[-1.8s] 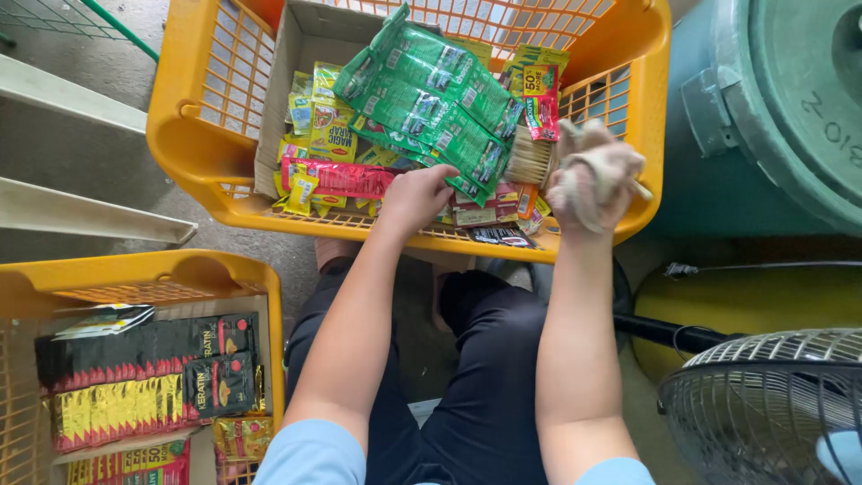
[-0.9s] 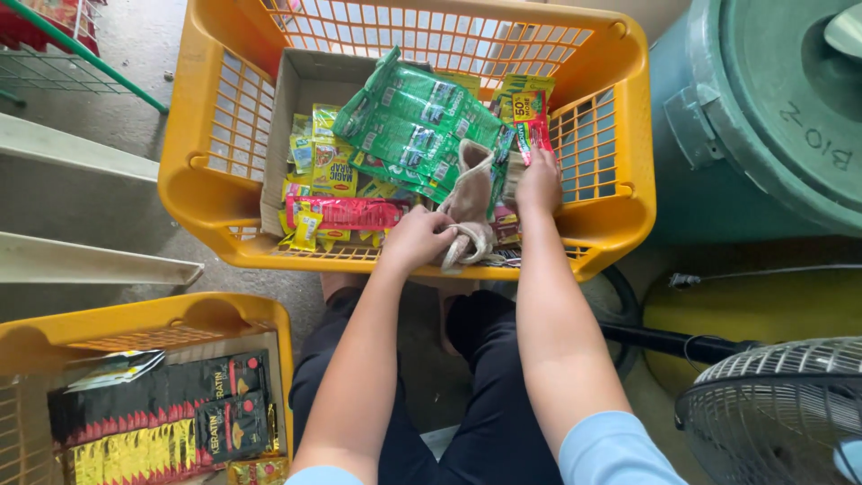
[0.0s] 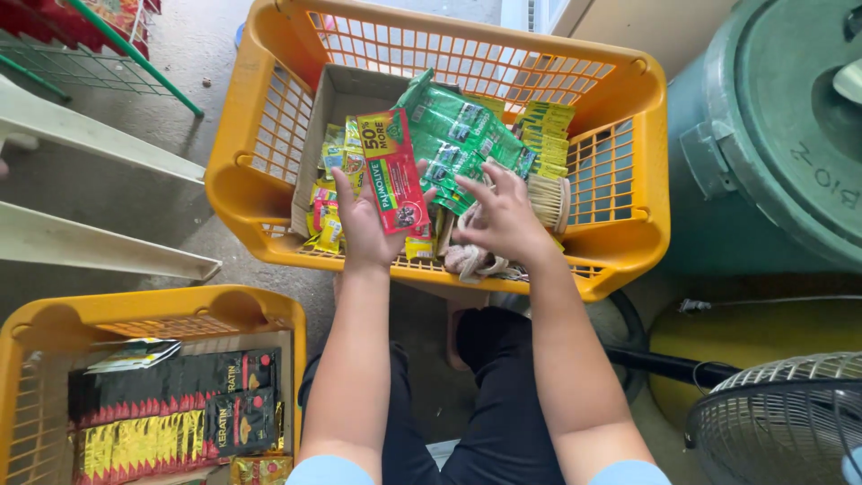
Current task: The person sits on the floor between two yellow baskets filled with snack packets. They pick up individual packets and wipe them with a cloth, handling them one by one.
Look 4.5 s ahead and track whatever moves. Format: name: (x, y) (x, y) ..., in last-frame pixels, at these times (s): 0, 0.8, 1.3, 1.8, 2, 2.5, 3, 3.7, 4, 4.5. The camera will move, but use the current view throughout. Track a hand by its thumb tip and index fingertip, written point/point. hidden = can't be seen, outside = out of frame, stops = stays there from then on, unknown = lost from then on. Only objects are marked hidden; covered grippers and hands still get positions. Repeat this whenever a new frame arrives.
beige wiping cloth: (471, 256) (469, 221) (457, 177) (439, 240) (432, 240) (428, 253) (432, 244) (428, 252) (430, 258) (427, 260)
red and yellow Palmolive sachet: (392, 171) (370, 181) (368, 204) (379, 194) (381, 204) (351, 212) (347, 208) (335, 212) (335, 221) (351, 209)
left hand: (327, 169)/(382, 145) (327, 172)/(366, 152) (345, 186)/(378, 164) (363, 191)/(409, 180) (366, 202)/(417, 187) (343, 207)/(396, 184) (350, 204)/(381, 179) (347, 205)/(356, 180) (335, 207)/(350, 184) (336, 205)/(363, 174)
right hand: (454, 242)/(455, 179) (480, 206)/(458, 182) (466, 185)/(464, 161) (391, 249)/(377, 227) (394, 241)/(391, 230) (366, 280)/(361, 248) (376, 261)/(376, 218) (372, 272)/(375, 227) (365, 296)/(381, 238) (359, 314)/(367, 244)

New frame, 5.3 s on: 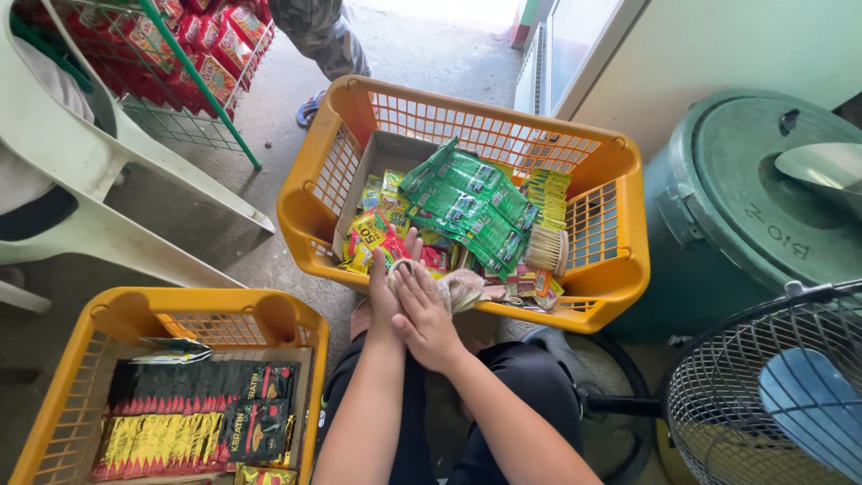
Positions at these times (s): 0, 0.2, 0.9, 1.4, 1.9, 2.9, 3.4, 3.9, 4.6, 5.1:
red and yellow Palmolive sachet: (382, 249) (385, 257) (363, 249) (379, 251) (380, 252) (391, 260) (395, 255) (389, 262) (405, 259) (402, 259)
left hand: (371, 248)/(405, 232) (397, 250)/(408, 238) (392, 272)/(406, 253) (408, 281)/(421, 248) (410, 282)/(423, 251) (428, 282)/(416, 260) (425, 281)/(427, 265) (388, 264)/(416, 250) (400, 264)/(429, 253) (396, 260)/(420, 247)
right hand: (388, 321)/(392, 274) (404, 297)/(411, 256) (411, 371)/(415, 370) (434, 484)/(434, 479) outside/(426, 479) (515, 453)/(517, 451) (416, 322)/(411, 296) (415, 313)/(402, 283) (413, 316)/(405, 280) (410, 311)/(407, 273)

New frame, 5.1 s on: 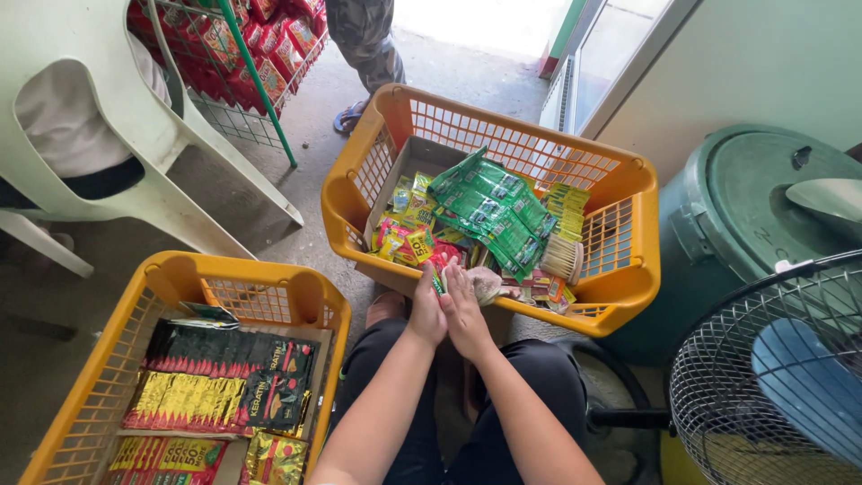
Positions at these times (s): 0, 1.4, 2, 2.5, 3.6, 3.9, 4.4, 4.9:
beige wiping cloth: (477, 283) (475, 285) (477, 284) (478, 284) (470, 289) (469, 290) (466, 299) (478, 286)
red and yellow Palmolive sachet: (428, 261) (420, 257) (416, 259) (431, 260) (405, 263) (402, 267) (403, 265) (438, 257)
left hand: (424, 261)/(445, 254) (419, 261)/(442, 251) (420, 259)/(446, 249) (443, 264)/(455, 252) (402, 259)/(419, 245) (396, 260)/(418, 249) (396, 253)/(410, 247) (436, 262)/(460, 258)
right hand: (432, 309)/(433, 274) (430, 315)/(426, 280) (434, 310)/(435, 274) (435, 307)/(435, 274) (424, 320)/(434, 279) (437, 324)/(431, 282) (482, 299)/(486, 279) (442, 305)/(442, 273)

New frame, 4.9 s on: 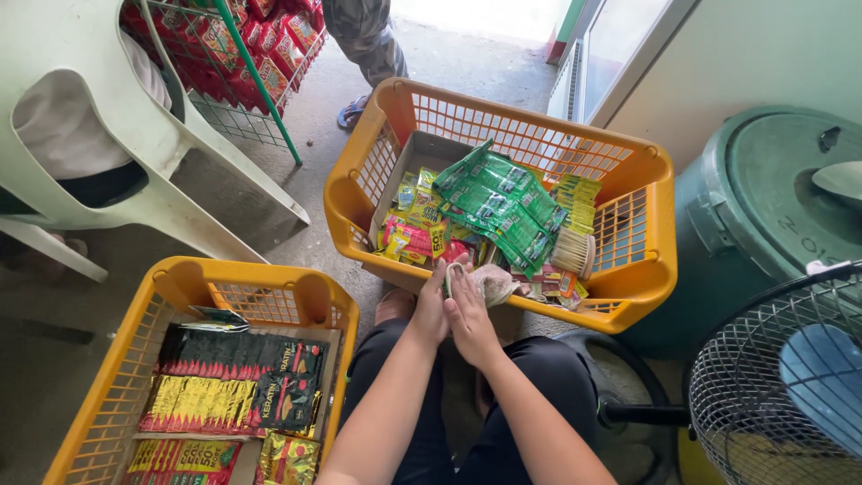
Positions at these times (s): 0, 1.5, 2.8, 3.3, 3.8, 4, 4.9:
red and yellow Palmolive sachet: (443, 253) (413, 258) (423, 259) stops
left hand: (441, 258)/(465, 253) (441, 275)/(445, 256) (428, 262)/(441, 251) (428, 259)/(434, 247) (427, 257)/(433, 250) (429, 259)/(434, 251) (414, 253)/(429, 243)
right hand: (448, 302)/(448, 269) (440, 309)/(430, 286) (445, 303)/(442, 275) (441, 309)/(448, 279) (437, 323)/(438, 291) (444, 317)/(442, 289) (451, 327)/(435, 309)

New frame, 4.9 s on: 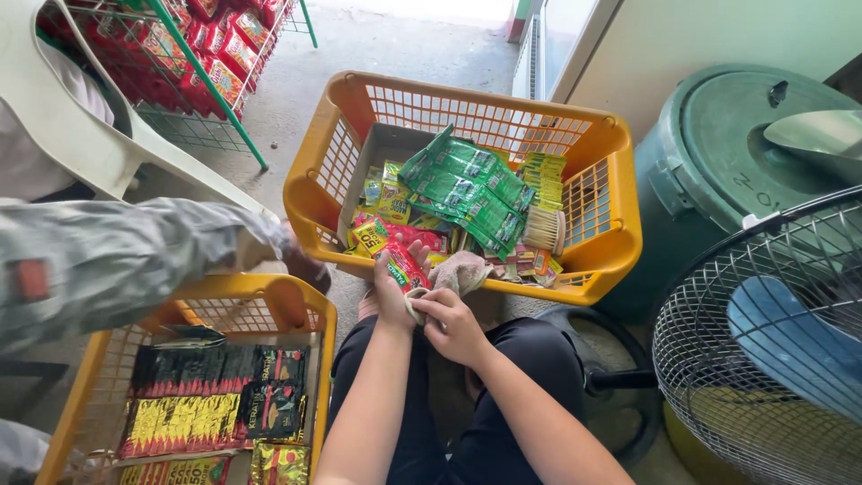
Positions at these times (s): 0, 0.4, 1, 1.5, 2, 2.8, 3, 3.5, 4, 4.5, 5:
red and yellow Palmolive sachet: (392, 255) (398, 252) (405, 250) (406, 252) (398, 256) (402, 260) (387, 259) (384, 259) (397, 256) (376, 260) (400, 253)
left hand: (382, 249)/(398, 237) (393, 251)/(412, 243) (399, 250)/(431, 248) (400, 250)/(431, 248) (389, 245)/(419, 240) (394, 252)/(410, 241) (374, 251)/(394, 238) (373, 253)/(394, 240) (400, 252)/(414, 239) (376, 250)/(389, 239) (402, 247)/(415, 237)
right hand: (425, 320)/(407, 304) (419, 315)/(407, 285) (416, 311)/(410, 280) (416, 312)/(411, 281) (408, 318)/(406, 286) (420, 302)/(420, 275) (411, 314)/(411, 288) (414, 307)/(414, 276) (416, 303)/(417, 272) (411, 318)/(407, 288) (418, 309)/(409, 282)

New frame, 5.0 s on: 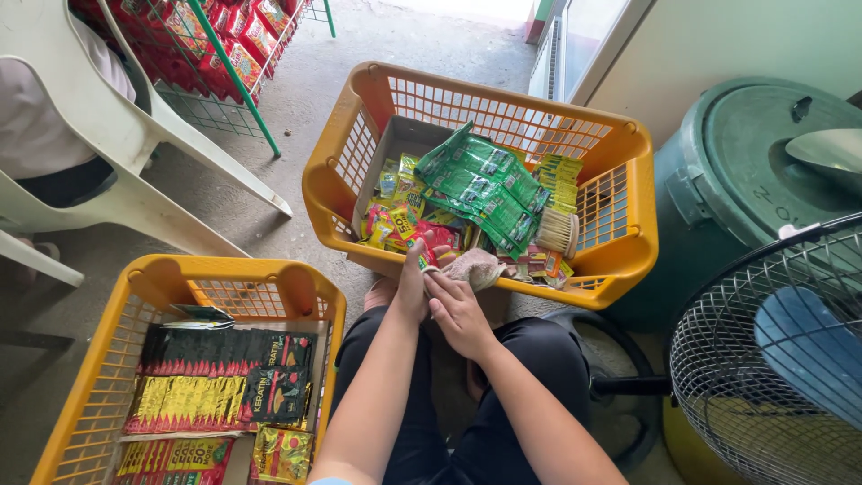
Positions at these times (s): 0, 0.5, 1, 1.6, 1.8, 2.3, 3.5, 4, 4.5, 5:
red and yellow Palmolive sachet: (414, 245) (432, 248) (434, 258) (414, 253) (408, 251) (400, 248) (409, 241) (422, 237) (433, 243) (422, 247)
left hand: (416, 239)/(429, 231) (436, 249)/(446, 246) (434, 247)/(438, 240) (416, 242)/(422, 230) (412, 242)/(418, 229) (405, 241)/(412, 228) (413, 238)/(425, 230) (435, 244)/(458, 247) (450, 254)/(448, 247) (404, 244)/(439, 235)
right hand: (431, 301)/(423, 274) (442, 285)/(437, 262) (442, 292)/(433, 264) (445, 306)/(428, 272) (446, 306)/(427, 271) (446, 307)/(426, 272) (446, 309)/(419, 282) (451, 303)/(431, 270) (451, 301)/(445, 260) (447, 301)/(436, 265)

